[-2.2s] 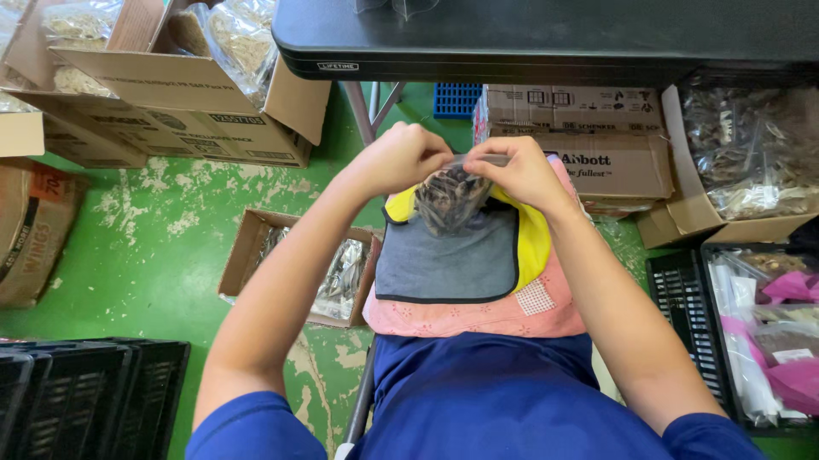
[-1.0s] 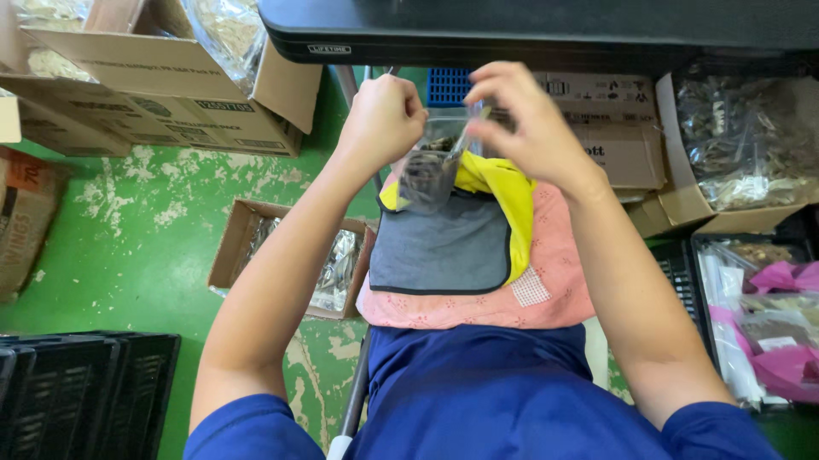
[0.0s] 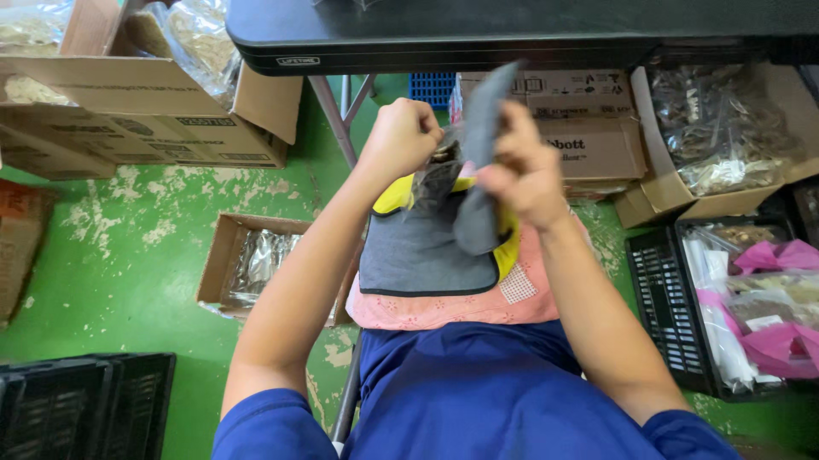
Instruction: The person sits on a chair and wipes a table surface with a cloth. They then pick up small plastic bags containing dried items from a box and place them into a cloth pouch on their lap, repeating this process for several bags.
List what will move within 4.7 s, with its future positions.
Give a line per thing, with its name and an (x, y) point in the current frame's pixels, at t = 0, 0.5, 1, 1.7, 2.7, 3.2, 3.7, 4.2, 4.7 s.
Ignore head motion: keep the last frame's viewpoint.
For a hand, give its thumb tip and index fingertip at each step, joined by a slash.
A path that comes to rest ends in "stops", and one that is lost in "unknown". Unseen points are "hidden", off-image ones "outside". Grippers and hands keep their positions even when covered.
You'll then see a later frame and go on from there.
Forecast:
clear plastic bag of dried items: (436, 174) (426, 180) (416, 187) hidden hidden (417, 201) (425, 201) (433, 188) (429, 175)
grey and yellow cloth: (458, 220) (435, 224) (443, 224) (442, 223) (456, 226) (444, 223) (454, 230) (460, 231) (455, 223)
left hand: (434, 128)/(430, 132) (408, 114)/(404, 120) (418, 152)/(419, 146) (418, 155)/(421, 142) (438, 153)/(439, 139) (430, 154)/(431, 147) (432, 152)/(435, 148) (429, 148)/(430, 143) (411, 122)/(413, 123)
right hand: (488, 173)/(493, 156) (421, 161)/(427, 144) (446, 145)/(440, 131) (427, 144)/(440, 126) (449, 145)/(445, 103) (440, 146)/(435, 109) (443, 155)/(430, 107) (456, 160)/(446, 109) (451, 162)/(448, 117)

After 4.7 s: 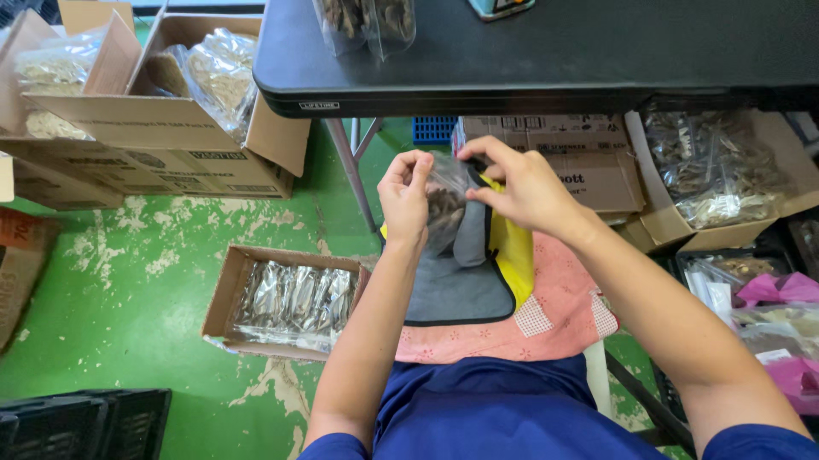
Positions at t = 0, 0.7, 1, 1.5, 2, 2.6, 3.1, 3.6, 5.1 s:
clear plastic bag of dried items: (444, 207) (464, 200) (459, 206) (451, 217) (443, 229) (439, 227) (443, 223) (440, 228) hidden
grey and yellow cloth: (473, 253) (457, 291) (457, 277) (464, 252) (472, 257) (470, 252) (473, 253) (464, 282) (462, 259)
left hand: (427, 157)/(429, 158) (487, 174)/(487, 175) (477, 162)/(481, 159) (457, 195)/(456, 186) (457, 197)/(459, 189) (455, 193)/(457, 187) (455, 181)/(456, 175) (462, 160)/(466, 156) (449, 193)/(452, 186)
right hand: (468, 195)/(465, 154) (439, 258)/(428, 247) (441, 222)/(439, 207) (462, 185)/(482, 147) (471, 193)/(461, 156) (467, 191)/(462, 149) (461, 193)/(451, 141) (457, 242)/(435, 213) (463, 195)/(460, 154)

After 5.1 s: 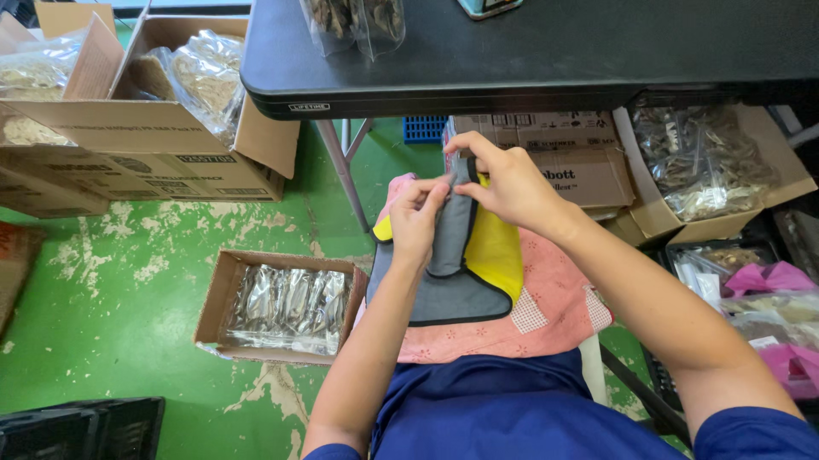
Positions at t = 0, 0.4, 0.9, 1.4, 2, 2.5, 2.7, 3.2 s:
clear plastic bag of dried items: hidden (440, 224) (449, 227) (464, 136) outside outside outside hidden
grey and yellow cloth: (458, 253) (477, 267) (481, 267) (473, 254) (452, 261) stops
left hand: (443, 187)/(446, 180) (416, 176)/(422, 176) (426, 183)/(432, 185) (396, 90)/(401, 90) (397, 51)/(352, 17) (364, 100)/(349, 83) (292, 192)/(294, 195) (337, 321)/(300, 311)
right hand: (458, 188)/(454, 147) (503, 214)/(479, 175) (512, 210)/(504, 167) (546, 171)/(553, 105) (410, 57)/outside (371, 90)/(371, 76) (325, 175)/(319, 171) (333, 287)/(328, 283)

